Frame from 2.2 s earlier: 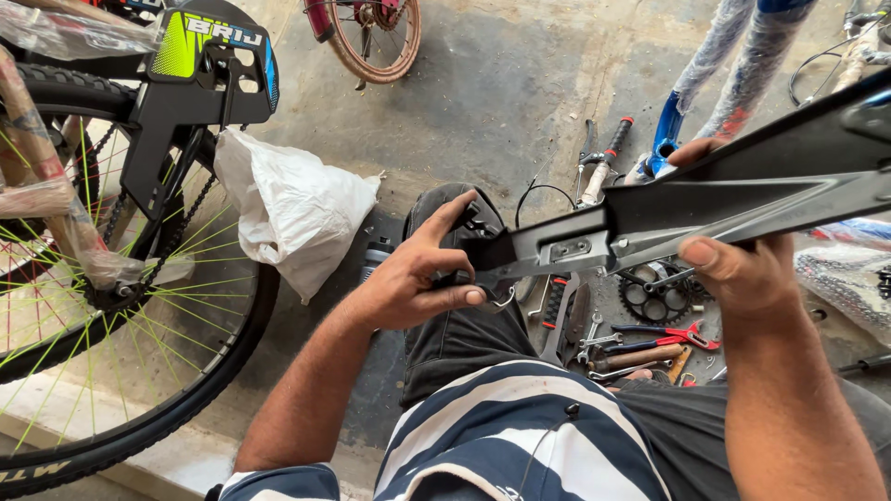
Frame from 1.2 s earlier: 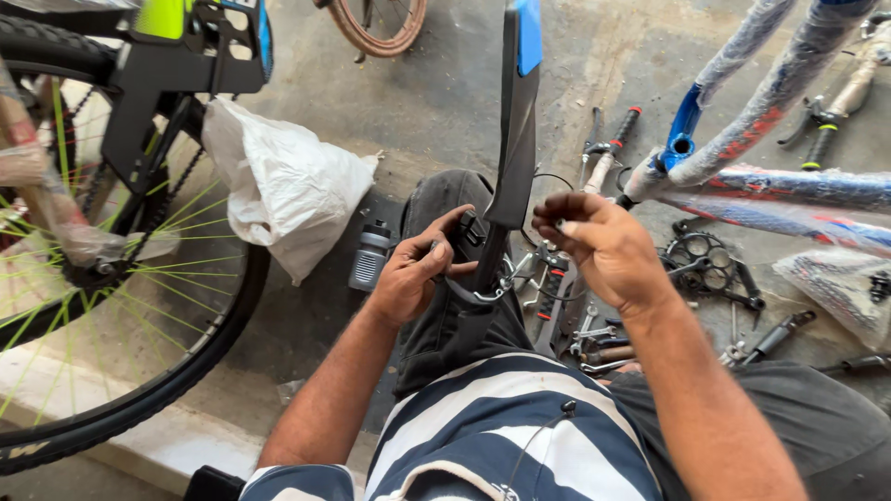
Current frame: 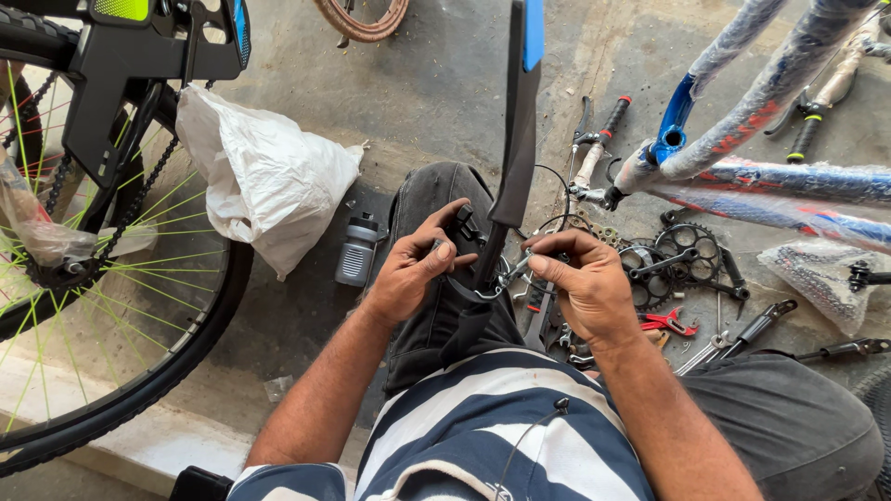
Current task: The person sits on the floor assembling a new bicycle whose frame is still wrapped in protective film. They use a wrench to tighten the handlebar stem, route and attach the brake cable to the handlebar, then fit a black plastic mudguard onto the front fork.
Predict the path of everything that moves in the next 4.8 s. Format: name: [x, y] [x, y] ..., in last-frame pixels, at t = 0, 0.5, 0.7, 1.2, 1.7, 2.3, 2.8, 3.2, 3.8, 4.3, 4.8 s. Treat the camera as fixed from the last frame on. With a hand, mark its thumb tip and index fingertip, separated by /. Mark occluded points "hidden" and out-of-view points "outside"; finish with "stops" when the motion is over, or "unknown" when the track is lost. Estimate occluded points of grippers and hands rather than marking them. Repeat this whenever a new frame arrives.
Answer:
black plastic mudguard with blue tip: [518, 146] [531, 137] [543, 114] [610, 81] [632, 48] outside outside outside outside [748, 69] [756, 123]
black brake caliper: [465, 227] [463, 221] [459, 204] [466, 165] [463, 125] [483, 52] [503, 14] outside outside [606, 18] [644, 69]
left hand: [447, 244]/[448, 266] [454, 255]/[453, 265] [454, 260]/[453, 264] [462, 231]/[458, 227] [449, 183]/[448, 185] [481, 104]/[473, 107] [500, 55]/[489, 65] [561, 40]/[543, 48] [561, 26]/[546, 40] [611, 57]/[595, 62] [643, 138]/[634, 120]
right hand: [538, 264]/[540, 246] [523, 281]/[521, 246] [603, 196]/[606, 171] outside outside outside outside outside outside outside outside/[884, 116]

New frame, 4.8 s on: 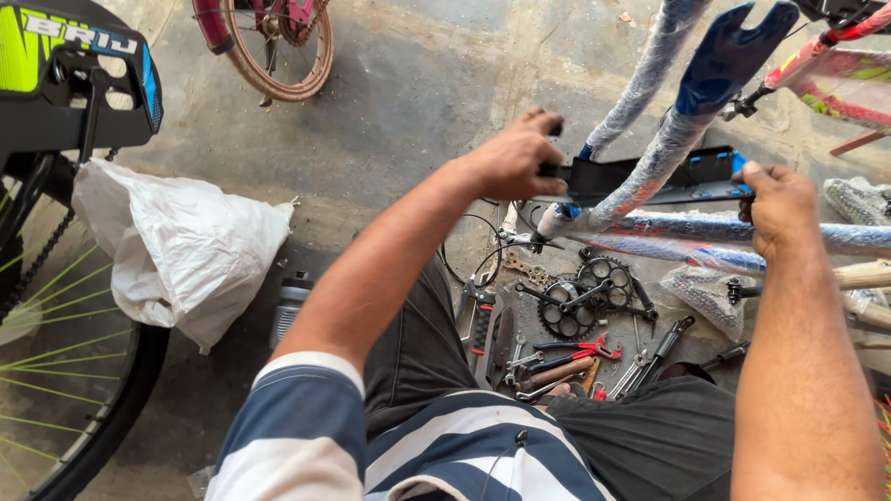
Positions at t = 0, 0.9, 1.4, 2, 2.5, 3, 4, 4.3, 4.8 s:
black plastic mudguard with blue tip: [647, 178] [663, 188] [665, 194] [663, 207] [669, 214] [677, 212] [651, 209] [652, 207] [647, 196]
black brake caliper: [554, 136] [581, 140] [588, 147] [589, 149] [584, 149] [588, 151] [550, 185] [539, 195] [509, 189]
blue bicycle fork wrapped in film: [657, 125] [657, 125] [657, 125] [660, 149] [663, 140] [675, 135] [626, 119] [645, 113] [645, 113]
left hand: [561, 195]/[551, 178] [594, 193]/[582, 176] [612, 189]/[590, 179] [605, 181]/[590, 171] [592, 195]/[578, 180] [597, 198]/[585, 191] [561, 198]/[571, 151] [541, 151]/[539, 105] [507, 198]/[526, 170]
right hand: [744, 157]/[737, 169] [755, 181]/[748, 188] [795, 181]/[802, 189] [561, 253]/[569, 251] [495, 216]/[496, 234] [471, 180]/[465, 187] [590, 218]/[590, 214] [591, 207]/[597, 200] [583, 205]/[595, 198]

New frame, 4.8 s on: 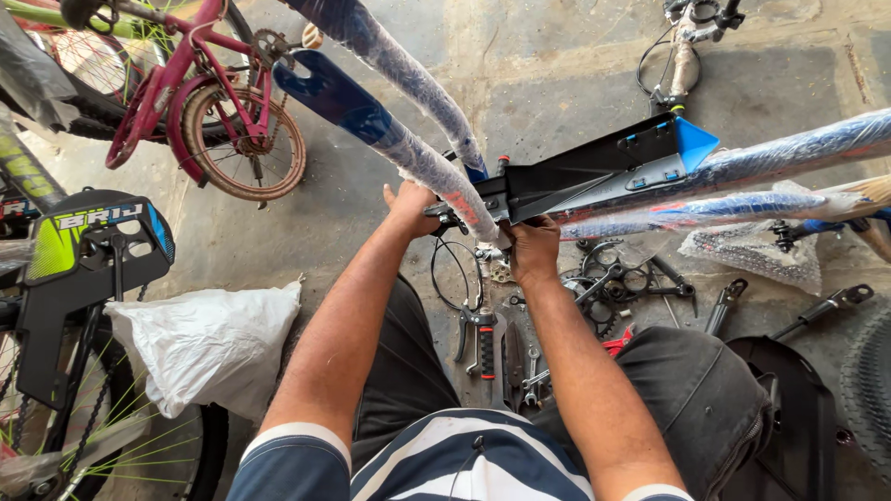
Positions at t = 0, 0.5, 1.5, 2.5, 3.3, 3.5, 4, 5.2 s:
black plastic mudguard with blue tip: [578, 174] [579, 167] [541, 138] [530, 139] [516, 155] [518, 159] [554, 185] [566, 166]
black brake caliper: [443, 214] [443, 212] [432, 183] [427, 170] [426, 172] [422, 172] [423, 171] [440, 206]
left hand: [442, 224]/[454, 191] [443, 221]/[458, 183] [442, 211]/[455, 194] [435, 216]/[450, 195] [459, 200]/[455, 193] [460, 204]/[451, 198] [461, 214]/[446, 198] [453, 211]/[462, 186]

